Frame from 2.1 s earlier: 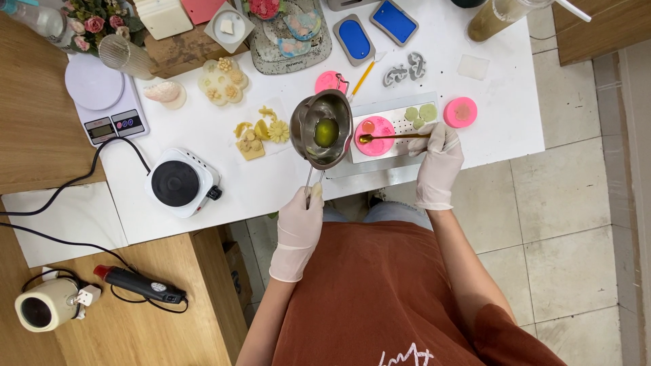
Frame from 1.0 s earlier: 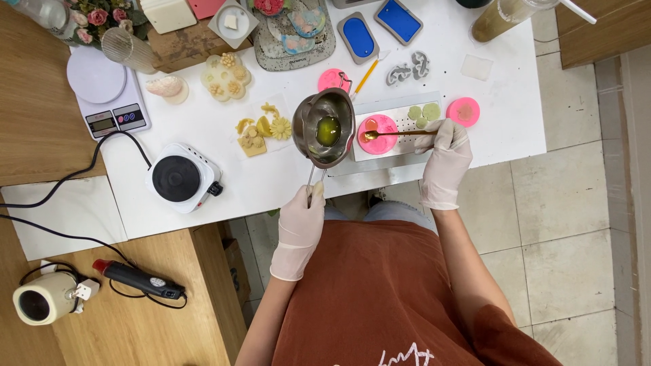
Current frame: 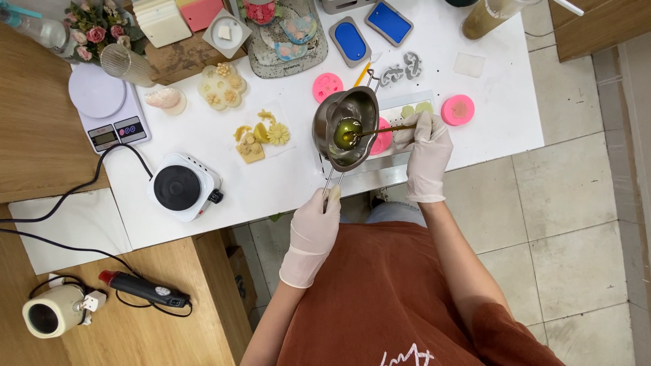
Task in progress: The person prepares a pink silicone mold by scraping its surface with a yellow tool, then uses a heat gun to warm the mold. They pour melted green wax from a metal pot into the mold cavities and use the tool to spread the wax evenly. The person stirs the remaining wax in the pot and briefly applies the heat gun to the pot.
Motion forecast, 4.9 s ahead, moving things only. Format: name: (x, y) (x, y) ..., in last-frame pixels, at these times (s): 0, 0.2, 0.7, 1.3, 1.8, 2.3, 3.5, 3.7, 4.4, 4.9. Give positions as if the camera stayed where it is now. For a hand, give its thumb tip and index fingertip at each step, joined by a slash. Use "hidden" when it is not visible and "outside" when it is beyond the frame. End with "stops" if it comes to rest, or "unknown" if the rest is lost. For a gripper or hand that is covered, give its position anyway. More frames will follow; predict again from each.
small gold spoon: (381, 130) (391, 132) (410, 141) (409, 146) (387, 130) (399, 135) (406, 139) (394, 132) (400, 133) (404, 139)
left hand: (337, 193)/(331, 201) (337, 191)/(331, 200) (329, 187)/(325, 197) (330, 188)/(325, 199) (339, 189)/(332, 198) (336, 187)/(329, 197) (331, 188)/(324, 199) (335, 189)/(328, 201) (332, 185)/(326, 194) (328, 183)/(323, 192)
right hand: (425, 114)/(409, 122) (441, 116)/(424, 124) (459, 130)/(442, 137) (439, 147)/(431, 150) (429, 123)/(415, 126) (451, 124)/(432, 130) (450, 131)/(437, 136) (443, 124)/(428, 130) (450, 121)/(431, 127) (443, 133)/(431, 136)

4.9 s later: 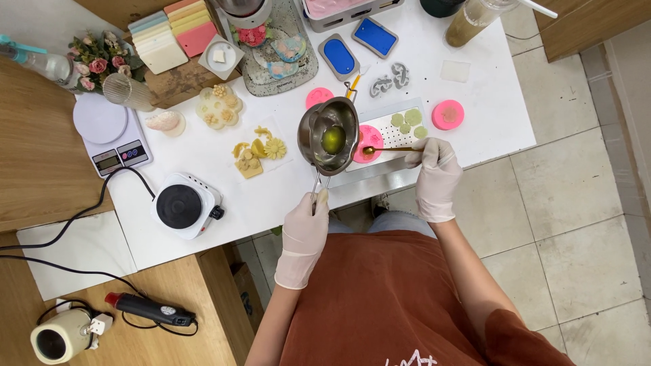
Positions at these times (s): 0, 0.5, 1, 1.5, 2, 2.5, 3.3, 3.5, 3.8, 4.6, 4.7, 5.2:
steel melting pot with wire handle: (329, 136) (328, 136) (343, 137) (344, 137) (331, 135) (330, 136) (330, 136) (330, 136) (330, 135) (262, 162) (236, 173) (179, 203)
small gold spoon: (397, 149) (402, 148) (380, 135) (381, 137) (402, 145) (401, 152) (401, 153) (392, 157) (399, 150) (276, 179) (255, 186) (187, 206)
left hand: (325, 195)/(320, 204) (324, 196)/(320, 206) (335, 197)/(330, 205) (337, 198)/(331, 208) (328, 194)/(324, 204) (327, 194)/(324, 205) (326, 195)/(321, 206) (326, 195)/(322, 206) (326, 195)/(319, 208) (262, 223)/(275, 238) (243, 231)/(257, 244) (197, 239)/(212, 246)
right hand: (433, 142)/(422, 146) (441, 142)/(429, 147) (417, 125)/(408, 127) (421, 120)/(406, 127) (452, 131)/(435, 138) (436, 145)/(426, 148) (431, 147)/(424, 152) (415, 156)/(414, 161) (416, 154)/(416, 159) (286, 204)/(282, 187) (268, 209)/(264, 190) (229, 227)/(226, 209)

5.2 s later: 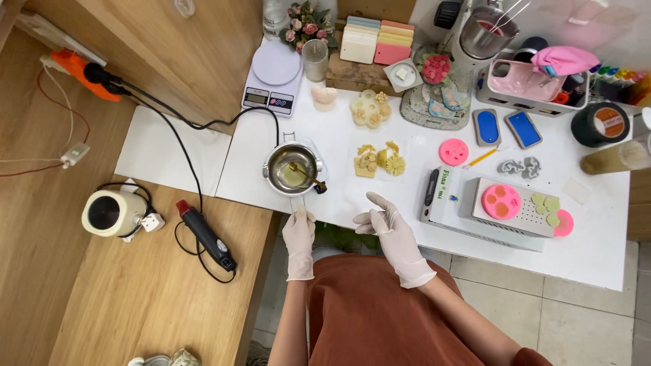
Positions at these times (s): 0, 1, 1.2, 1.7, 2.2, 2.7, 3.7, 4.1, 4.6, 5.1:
yellow sculpting tool with white tips: (482, 158) (482, 158) (482, 158) (517, 151) (599, 253) (573, 265) (539, 265) (544, 267) (583, 271) (570, 270)
left hand: (303, 207)/(312, 220) (271, 252)/(260, 254) (337, 309)/(323, 308) (477, 272)/(459, 253) (503, 259)/(492, 218) stops
right hand: (375, 213)/(371, 197) (547, 162)/(540, 152) (502, 152)/(491, 146) (521, 153)/(520, 150) (590, 240)/(595, 243) (567, 254)/(568, 253) (531, 255)/(541, 256) (536, 258)/(545, 261) (577, 260)/(577, 264) (563, 258)/(564, 264)

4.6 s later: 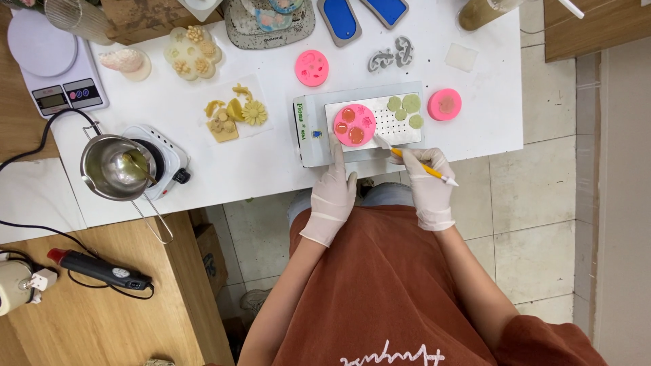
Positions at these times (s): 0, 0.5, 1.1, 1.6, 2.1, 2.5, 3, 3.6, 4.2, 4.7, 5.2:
yellow sculpting tool with white tips: (416, 163) (411, 162) (412, 161) (397, 166) (193, 177) (62, 139) (83, 143) (116, 147) (345, 177) (437, 169) (453, 144)
left hand: (354, 176)/(329, 137) (353, 176)/(329, 138) (353, 176)/(328, 137) (337, 174)/(307, 141) (103, 236)/(61, 255) (86, 219)/(117, 202) (112, 204)/(141, 202) (104, 207)/(139, 206) (63, 198)/(71, 189) (389, 280)/(340, 251) (357, 152)/(341, 139)
right hand: (407, 154)/(410, 157) (401, 153)/(405, 159) (403, 153)/(407, 157) (391, 157)/(391, 162) (203, 161)/(204, 167) (80, 130)/(86, 125) (105, 135)/(103, 129) (137, 137)/(138, 133) (335, 174)/(330, 172) (409, 160)/(401, 168) (421, 133)/(422, 134)

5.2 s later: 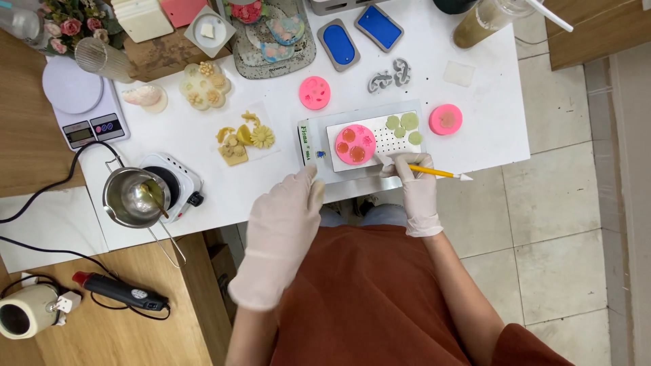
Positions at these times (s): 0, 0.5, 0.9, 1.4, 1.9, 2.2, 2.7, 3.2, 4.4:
yellow sculpting tool with white tips: (425, 170) (407, 163) (393, 172) (386, 174) (385, 173) (383, 176) (384, 175) (386, 174) (392, 171)
left hand: (325, 189)/(312, 177) (354, 199)/(334, 155) stops
right hand: (398, 158)/(400, 159) (382, 154)/(388, 154) (370, 158)/(377, 159) (362, 158)/(372, 160) (362, 157)/(371, 159) (359, 161)/(369, 162) (362, 159)/(371, 160) (363, 159)/(371, 160) (369, 158)/(377, 156)

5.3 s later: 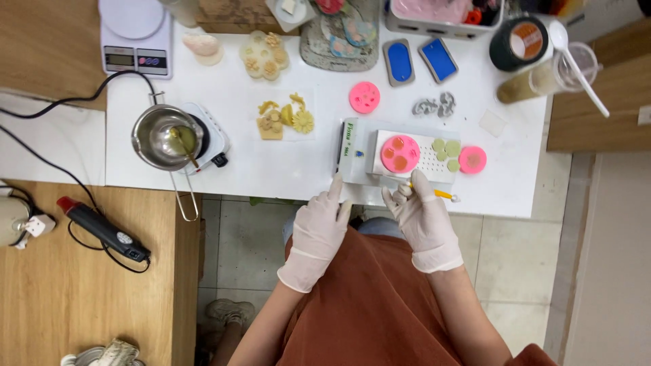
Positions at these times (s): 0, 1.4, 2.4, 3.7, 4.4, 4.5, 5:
yellow sculpting tool with white tips: (425, 189) (223, 84) (626, 151) (613, 171) (617, 161) (617, 161) (598, 156)
left hand: (347, 205)/(333, 174) (157, 180)/(185, 178) (88, 206)/(78, 201) (400, 186)/(387, 162) (413, 189)/(403, 163) (412, 188)/(401, 161) (399, 188)/(390, 157)
right hand: (419, 174)/(413, 182) (202, 88)/(212, 90) (607, 127)/(596, 130) (577, 143)/(573, 148) (587, 139)/(571, 140) (586, 138)/(570, 140) (564, 135)/(552, 138)

